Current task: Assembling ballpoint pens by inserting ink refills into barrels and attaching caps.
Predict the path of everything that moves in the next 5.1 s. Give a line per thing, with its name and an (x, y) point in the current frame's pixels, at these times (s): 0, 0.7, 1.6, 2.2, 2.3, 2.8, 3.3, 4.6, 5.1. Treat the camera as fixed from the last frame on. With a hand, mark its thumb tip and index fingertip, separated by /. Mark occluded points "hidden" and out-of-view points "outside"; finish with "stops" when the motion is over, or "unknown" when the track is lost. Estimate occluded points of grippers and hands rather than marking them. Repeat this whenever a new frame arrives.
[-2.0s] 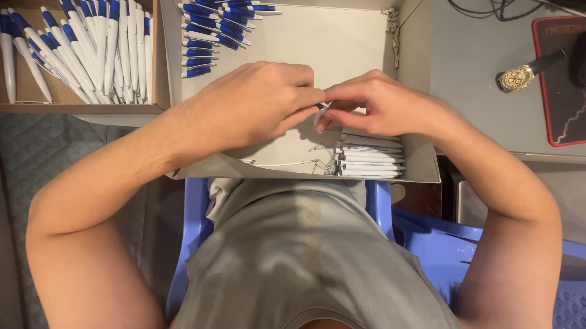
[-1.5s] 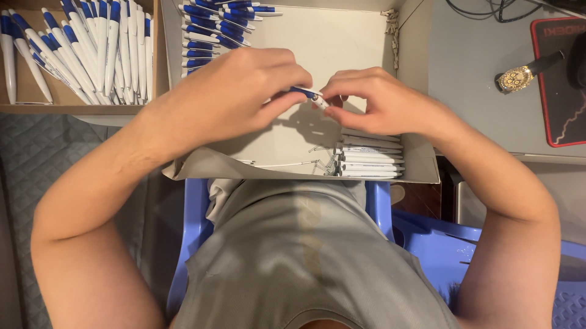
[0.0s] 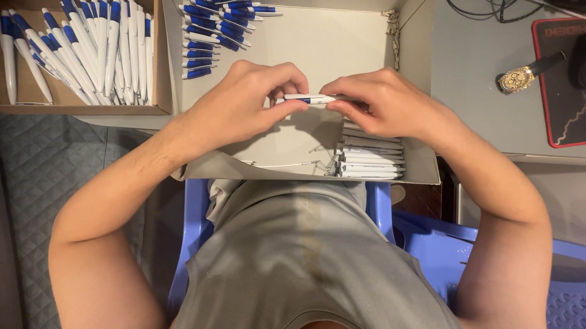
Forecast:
white pen with blue cap: (324, 100) (326, 98) (317, 95) (311, 98) (310, 98) (311, 102) (315, 96) (314, 99) (309, 101)
left hand: (304, 107)/(302, 99) (315, 109)/(321, 89) (285, 91)/(290, 88) (296, 107)/(298, 94) (295, 104)/(298, 93) (297, 106)/(303, 95) (290, 91)/(297, 95) (294, 96)/(295, 102) (300, 108)/(295, 96)
right hand: (332, 106)/(325, 99) (333, 101)/(327, 114) (353, 104)/(348, 101) (354, 102)/(350, 109) (355, 102)/(352, 114) (356, 101)/(352, 123) (355, 100)/(354, 104) (356, 98)/(354, 100) (359, 94)/(358, 116)

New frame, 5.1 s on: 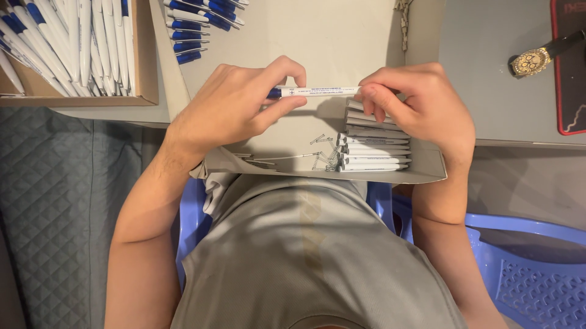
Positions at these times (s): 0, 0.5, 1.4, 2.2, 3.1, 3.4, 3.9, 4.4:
white pen with blue cap: (311, 91) (320, 89) (312, 97) (318, 97) (314, 102) (316, 102) (310, 105) (311, 105)
left hand: (302, 100)/(296, 86) (297, 89)/(293, 91) (303, 107)/(296, 88) (301, 99)/(295, 100) (301, 106)/(298, 100) (294, 95)/(294, 108) (307, 116)/(299, 99) (304, 109)/(300, 105)
right hand: (367, 84)/(365, 107) (364, 92)/(360, 94) (364, 93)/(365, 116) (356, 109)/(351, 90) (363, 97)/(351, 116) (349, 117)/(346, 100) (352, 106)/(360, 125) (358, 103)/(357, 123)

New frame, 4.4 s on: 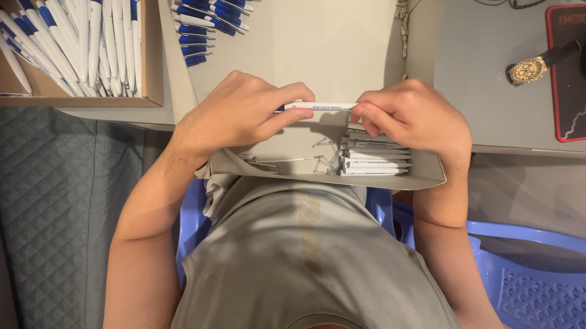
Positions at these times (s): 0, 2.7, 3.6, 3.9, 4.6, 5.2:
white pen with blue cap: (313, 106) (26, 23) stops
left hand: (306, 111)/(302, 108) (69, 24)/(60, 26) (224, 146)/(228, 150) (237, 159)/(240, 160) (281, 136)/(272, 139) (313, 156)/(319, 123)
right hand: (359, 106)/(358, 127) (369, 109)/(362, 118) (364, 114)/(355, 120) stops

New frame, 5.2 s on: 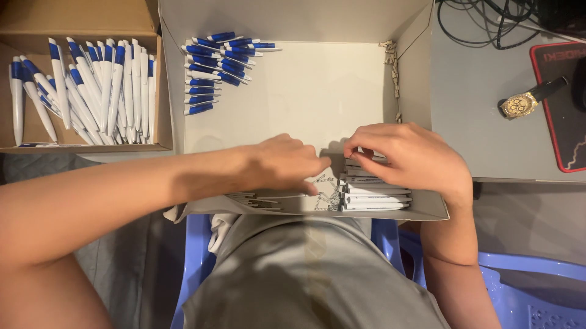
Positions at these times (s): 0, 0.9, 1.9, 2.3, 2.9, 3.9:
thin white ink refill: (287, 196) hidden (317, 152) (322, 152) (334, 152) (321, 138)
left hand: (314, 192)/(320, 160) (300, 186)/(291, 183) (332, 153)/(328, 151) (319, 151)/(315, 151) (330, 145)/(316, 148) (263, 182)/(259, 184)

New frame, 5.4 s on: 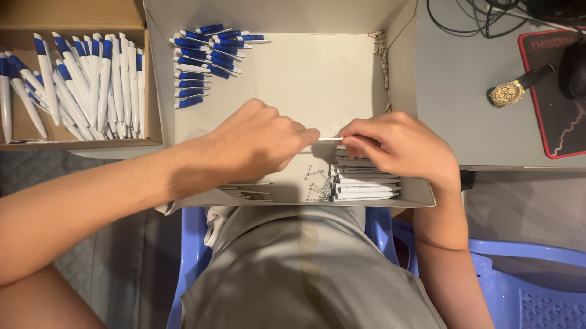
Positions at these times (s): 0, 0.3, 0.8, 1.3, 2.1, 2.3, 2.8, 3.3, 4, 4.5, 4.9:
thin white ink refill: (324, 139) (321, 141) (303, 130) (285, 127) (284, 124) (283, 124) (284, 119) (296, 123) hidden hidden hidden
small metal spring: hidden hidden (327, 128) (310, 126) (309, 122) (309, 123) (307, 117) hidden hidden hidden hidden
white printed pen barrel: hidden hidden hidden (344, 134) (341, 129) (342, 134) (336, 117) (333, 122) (324, 117) (318, 124) (314, 130)
left hand: (286, 134)/(293, 145) (281, 136)/(296, 144) (259, 132)/(277, 132) (248, 129)/(249, 135) (246, 124)/(242, 133) (246, 125)/(241, 134) (247, 119)/(240, 130) (254, 123)/(251, 129) (323, 122)/(319, 109) (292, 108)/(304, 115) (307, 106)/(324, 105)
right hand: (349, 138)/(348, 150) (344, 139)/(343, 150) (341, 127)/(341, 143) (345, 144)/(352, 146) (344, 148)/(345, 145) (342, 151)/(347, 147) (344, 154)/(327, 130) (341, 155)/(321, 133) (341, 159)/(315, 125) (341, 162)/(315, 122) (341, 160)/(319, 114)

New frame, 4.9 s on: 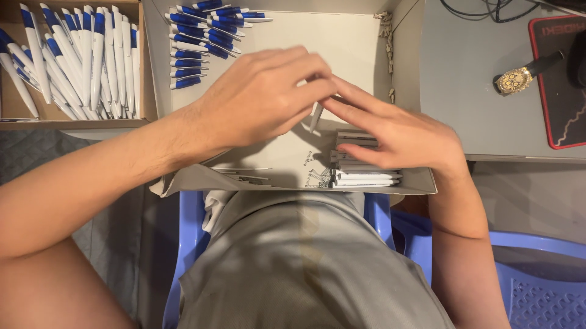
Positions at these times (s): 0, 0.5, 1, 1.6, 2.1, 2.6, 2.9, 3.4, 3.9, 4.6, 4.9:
white printed pen barrel: (317, 115) (325, 95) (301, 85) (288, 74) (289, 73) (289, 58) (291, 52) (296, 57) (301, 69) (308, 78) (314, 94)
left hand: (310, 90)/(329, 88) (320, 111)/(326, 72) (299, 102)/(320, 68) (294, 74)/(307, 18) (296, 67)/(279, 40) (291, 42)/outside (293, 36)/outside (300, 53)/(281, 3) (308, 59)/(288, 18) (305, 79)/(313, 59) (312, 89)/(320, 78)
right hand: (344, 147)/(323, 98) (341, 150)/(324, 94) (365, 106)/(343, 78) (405, 84)/(394, 87) (406, 88)/(395, 93) (378, 84)/(379, 79) (361, 96)/(370, 92) (355, 100)/(364, 100) (355, 79)/(356, 83) (352, 90)/(355, 95) (381, 93)/(362, 109)

